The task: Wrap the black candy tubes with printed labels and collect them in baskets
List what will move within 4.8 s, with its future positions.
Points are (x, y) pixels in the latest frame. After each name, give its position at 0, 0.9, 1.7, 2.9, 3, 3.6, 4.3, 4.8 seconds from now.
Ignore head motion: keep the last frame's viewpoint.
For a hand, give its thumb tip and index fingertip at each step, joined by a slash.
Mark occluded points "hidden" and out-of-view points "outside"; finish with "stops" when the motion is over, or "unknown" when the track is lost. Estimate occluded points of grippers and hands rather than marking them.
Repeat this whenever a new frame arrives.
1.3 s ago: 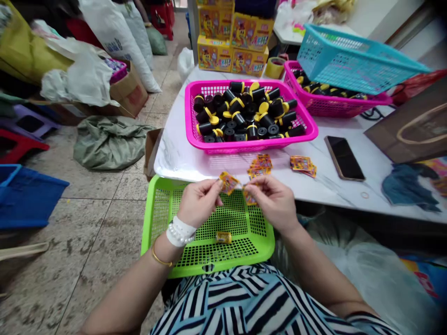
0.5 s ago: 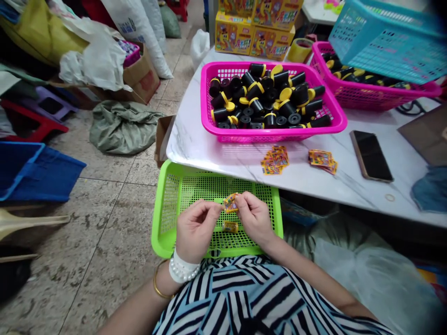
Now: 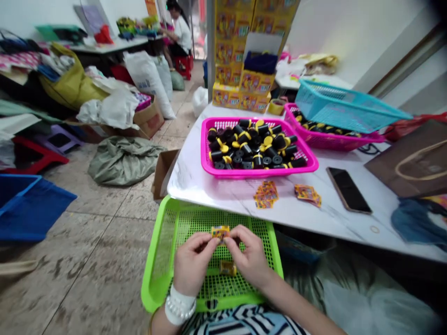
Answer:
yellow printed label sleeve: (220, 232) (213, 249) (226, 233) (220, 249) (224, 247) (228, 247) (234, 252) (233, 250)
black tube with yellow cap: hidden hidden (237, 232) (230, 251) (230, 249) (232, 248) (238, 254) (234, 251)
left hand: (217, 239)/(218, 239) (212, 245)/(212, 245) (224, 233)/(221, 234) (231, 249)/(228, 242) (236, 250)/(233, 242) (233, 250)/(232, 241) (237, 243)/(237, 252) (232, 236)/(229, 237)
right hand: (227, 239)/(228, 247) (251, 158)/(263, 156) (238, 237)/(239, 226) (234, 259)/(230, 239) (235, 259)/(233, 238) (241, 256)/(238, 243) (244, 256)/(239, 247) (259, 227)/(253, 218)

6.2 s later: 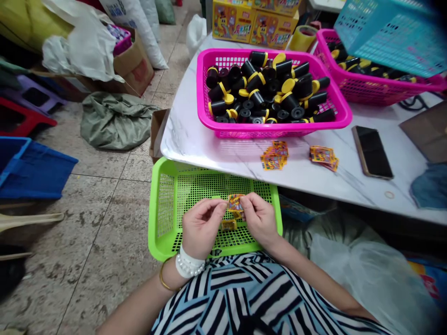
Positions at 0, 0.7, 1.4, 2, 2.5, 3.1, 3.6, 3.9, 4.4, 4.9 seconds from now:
yellow printed label sleeve: (235, 204) (223, 199) (226, 210) (232, 203) (230, 201) (229, 203) (226, 212) (233, 214) stops
black tube with yellow cap: hidden hidden (286, 93) (244, 202) (245, 202) (241, 205) (232, 213) (236, 215) (237, 213) (237, 218)
left hand: (224, 205)/(227, 206) (221, 205)/(220, 208) (224, 208)/(220, 212) (231, 201)/(228, 203) (229, 201)/(227, 202) (226, 200)/(225, 200) (241, 216)/(238, 210) (232, 211)/(232, 210) (241, 220)/(242, 210) (235, 212)/(236, 217)
right hand: (243, 200)/(243, 212) (230, 205)/(229, 215) (284, 103)/(291, 90) (247, 205)/(244, 196) (245, 207)/(245, 198) (239, 213)/(241, 200) (235, 224)/(231, 205) (238, 224)/(239, 210) (240, 220)/(241, 212) (245, 222)/(246, 216)

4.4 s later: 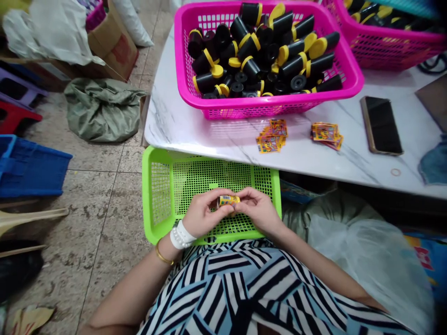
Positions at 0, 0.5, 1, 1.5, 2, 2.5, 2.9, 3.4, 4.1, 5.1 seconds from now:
black tube with yellow cap: (231, 200) (231, 205) (228, 211) (224, 201) hidden hidden hidden hidden hidden hidden
yellow printed label sleeve: hidden hidden hidden hidden hidden hidden (266, 137) (243, 168) (223, 192) (227, 196)
left hand: (235, 207)/(236, 196) (228, 200)/(230, 204) (229, 195)/(228, 207) (217, 192)/(216, 187) (222, 206)/(220, 202) (234, 193)/(235, 190) (232, 184)/(230, 184) (241, 185)/(236, 179) (204, 182)/(203, 186) (209, 185)/(208, 190)
right hand: (234, 207)/(235, 199) (239, 209)/(240, 202) (232, 214)/(230, 210) (301, 107)/(296, 96) (288, 61)/(296, 69) (264, 143)/(261, 139) (265, 140)/(266, 137) (256, 173)/(256, 175) (227, 193)/(231, 194) (226, 191)/(223, 188)

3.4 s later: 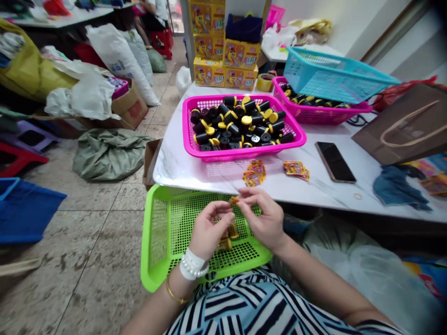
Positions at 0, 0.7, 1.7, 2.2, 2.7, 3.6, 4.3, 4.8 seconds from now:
yellow printed label sleeve: (234, 200) (220, 224) (224, 229) (228, 228) (228, 231) (240, 300) (229, 284) (219, 256)
green plastic basket: (206, 234) (206, 234) (206, 234) (206, 234) (206, 234) (205, 274) (202, 258) (202, 258)
left hand: (233, 214)/(229, 210) (203, 214)/(202, 219) (208, 217)/(206, 222) (207, 219)/(206, 225) (214, 227)/(212, 228) outside/(221, 325) (229, 294)/(224, 291) (210, 265)/(204, 254)
right hand: (244, 203)/(244, 205) (224, 225)/(228, 226) (223, 223)/(220, 220) (230, 214)/(236, 216) (224, 222)/(225, 229) (238, 297)/(240, 300) (230, 284)/(236, 293) (222, 255)/(228, 259)

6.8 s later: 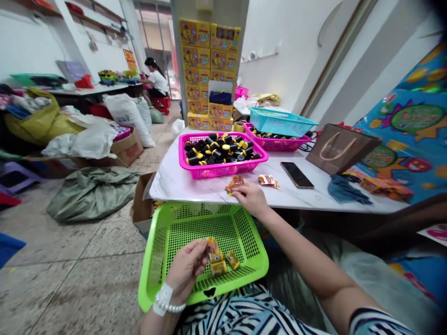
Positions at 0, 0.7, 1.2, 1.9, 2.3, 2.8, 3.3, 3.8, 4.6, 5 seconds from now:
yellow printed label sleeve: (211, 246) (209, 247) (202, 233) (212, 240) (212, 241) (207, 238) (208, 242) (210, 244) (211, 242) (203, 250)
black tube with yellow cap: hidden (241, 151) (246, 161) (224, 230) (223, 235) (226, 227) (218, 240) (224, 240) (222, 239) (215, 248)
left hand: (209, 245)/(210, 252) (206, 247)/(207, 248) (202, 234)/(201, 234) (208, 240)/(209, 240) (208, 240)/(208, 241) (205, 239)/(207, 239) (205, 239)/(205, 239) (206, 241)/(205, 244) (207, 243)/(206, 243) (212, 255)/(210, 246)
right hand: (233, 194)/(232, 192) (235, 155)/(239, 153) (241, 168)/(237, 154) (227, 234)/(226, 223) (223, 241)/(225, 232) (226, 233)/(226, 223) (220, 248)/(220, 237) (225, 248)/(225, 237) (221, 247)/(225, 236) (219, 258)/(218, 242)

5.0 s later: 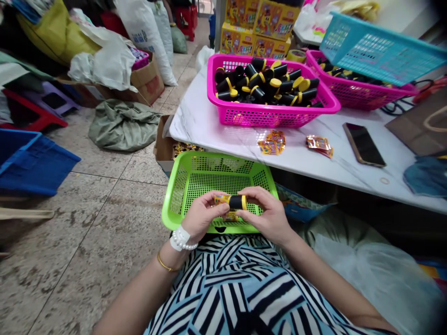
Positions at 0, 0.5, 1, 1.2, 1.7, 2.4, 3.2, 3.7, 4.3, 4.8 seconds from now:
yellow printed label sleeve: (223, 200) (225, 200) (230, 204) (228, 204) (229, 206) (234, 207) (233, 211) (228, 216) (229, 208) (231, 213)
black tube with yellow cap: (237, 202) (239, 202) (239, 205) (236, 204) (235, 206) (237, 207) (237, 211) (229, 217) (235, 212) (234, 215)
left hand: (232, 207)/(230, 198) (237, 210)/(236, 201) (242, 206)/(241, 200) (238, 205)/(236, 202) (237, 207)/(235, 203) (238, 213)/(244, 202) (237, 203)/(231, 208) (233, 196)/(231, 213) (238, 206)/(236, 216) (234, 193)/(238, 209)
right hand: (239, 212)/(241, 196) (241, 213)/(242, 196) (244, 212)/(239, 196) (242, 212)/(240, 196) (243, 214)/(241, 204) (240, 211)/(240, 202) (238, 212)/(239, 206) (230, 226)/(229, 207) (240, 213)/(241, 210) (241, 212)/(240, 207)

